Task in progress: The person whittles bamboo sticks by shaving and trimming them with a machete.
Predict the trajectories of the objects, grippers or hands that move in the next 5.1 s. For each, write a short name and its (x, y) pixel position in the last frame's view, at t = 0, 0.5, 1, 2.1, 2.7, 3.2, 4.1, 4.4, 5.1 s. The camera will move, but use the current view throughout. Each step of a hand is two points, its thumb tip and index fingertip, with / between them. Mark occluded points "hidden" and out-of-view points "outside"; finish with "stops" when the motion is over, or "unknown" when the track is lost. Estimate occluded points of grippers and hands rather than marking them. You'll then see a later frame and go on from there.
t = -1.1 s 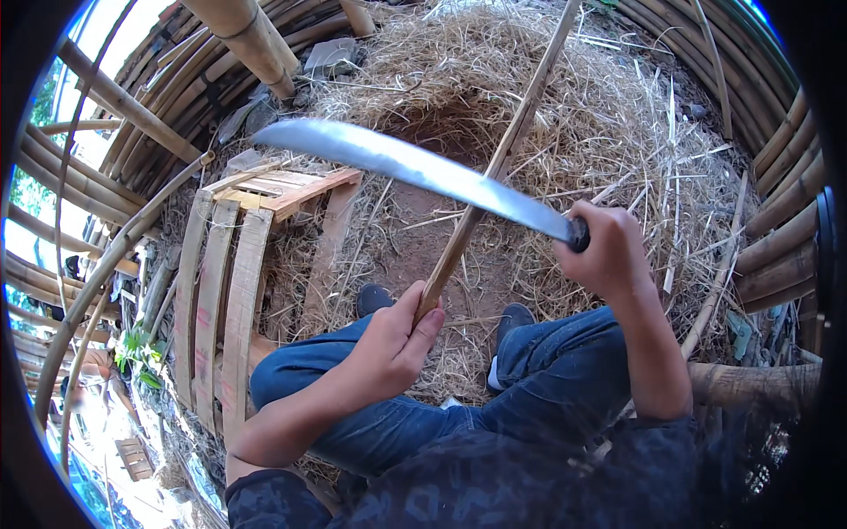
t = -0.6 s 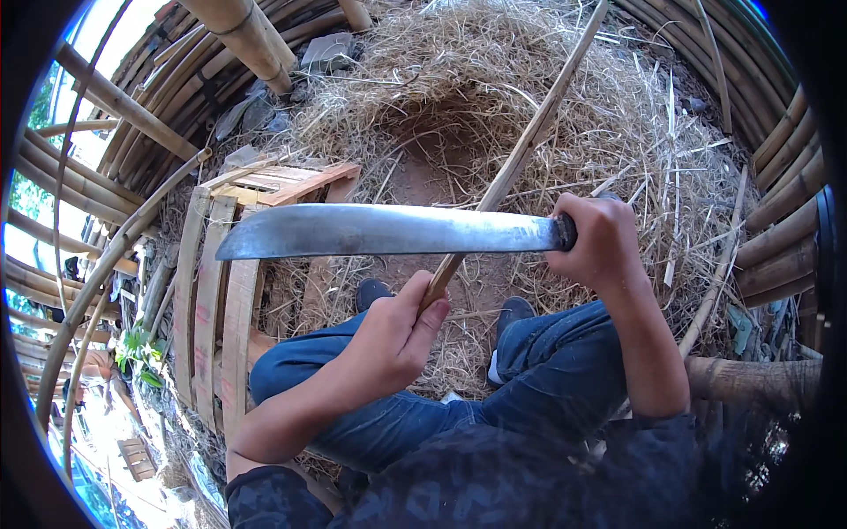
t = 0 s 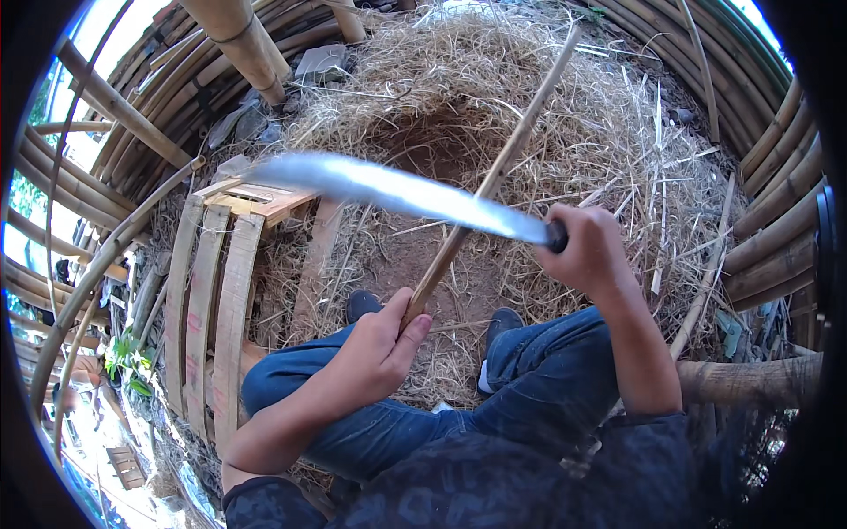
steel machete with black handle: (417, 197) (449, 294) (546, 251) (527, 320) (553, 275) (574, 236) (609, 189) (531, 287) (551, 281)
thin bamboo stick: (492, 183) (573, 230) (606, 297) (633, 301) (634, 297) (633, 297) (634, 290) (633, 285) (635, 282)
left hand: (425, 319)/(419, 318) (458, 354)/(448, 342) (512, 404)/(501, 397) (553, 411)/(542, 407) (564, 412)/(546, 404) (556, 416)/(547, 401) stops
right hand: (541, 240)/(552, 235) (576, 306)/(591, 291) (623, 324)/(639, 320) (622, 343)/(636, 335) (636, 330)/(648, 327) (642, 318)/(655, 319) (657, 284)/(665, 286) (629, 320)/(639, 314) (644, 292)/(652, 287)

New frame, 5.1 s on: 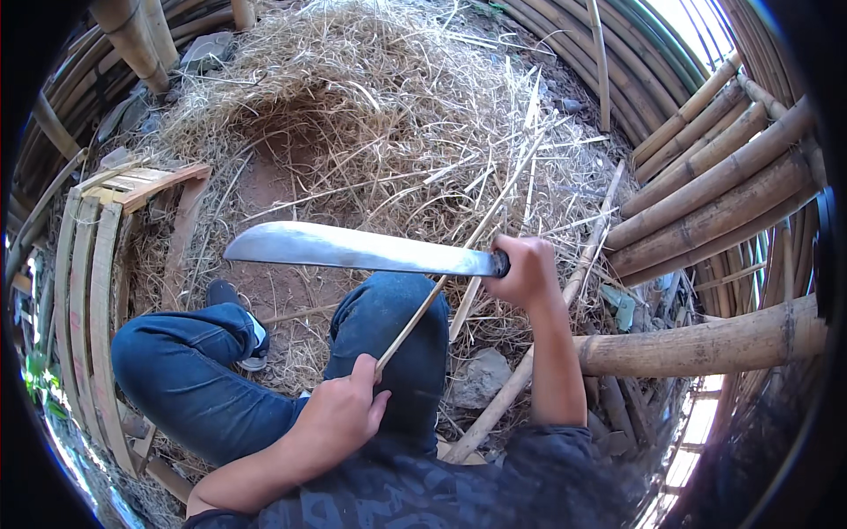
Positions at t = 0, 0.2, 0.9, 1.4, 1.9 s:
steel machete with black handle: (377, 253) (460, 152) (461, 149) (435, 174) (473, 153)
right hand: (486, 261)/(497, 255) (512, 235)/(518, 237) (508, 237)/(511, 237) (508, 237)/(513, 236) (515, 234)/(520, 234)

